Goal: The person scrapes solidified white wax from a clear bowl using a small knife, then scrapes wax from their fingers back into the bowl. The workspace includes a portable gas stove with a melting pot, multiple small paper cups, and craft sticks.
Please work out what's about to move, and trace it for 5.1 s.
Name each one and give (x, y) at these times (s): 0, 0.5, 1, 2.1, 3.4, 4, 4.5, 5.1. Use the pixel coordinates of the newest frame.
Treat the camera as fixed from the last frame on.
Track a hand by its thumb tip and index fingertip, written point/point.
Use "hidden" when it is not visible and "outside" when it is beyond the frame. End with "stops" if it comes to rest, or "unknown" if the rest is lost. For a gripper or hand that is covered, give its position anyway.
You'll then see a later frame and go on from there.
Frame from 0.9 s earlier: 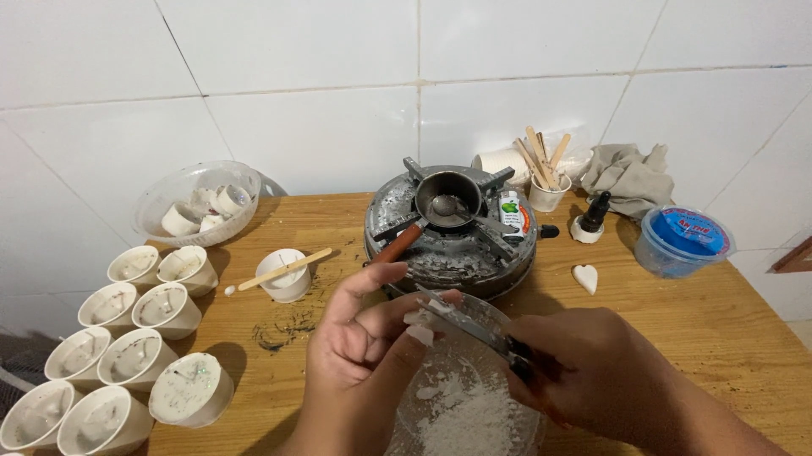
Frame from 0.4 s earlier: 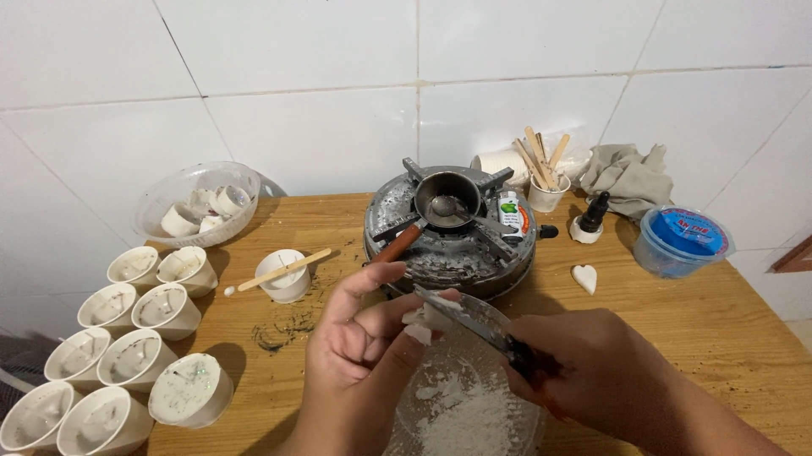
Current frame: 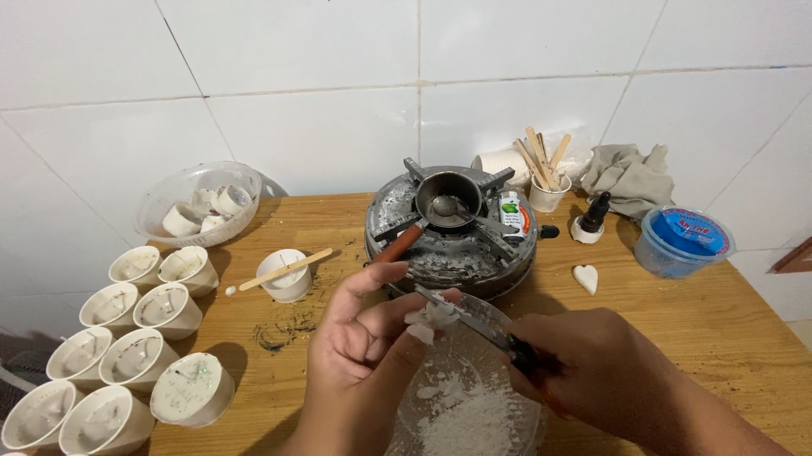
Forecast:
right hand: (527, 368)/(526, 368) (504, 369)/(514, 365) (503, 372)/(524, 372) (503, 368)/(525, 369) (500, 368)/(535, 366) (495, 374)/(536, 370) (503, 369)/(534, 370) (499, 378)/(538, 373)

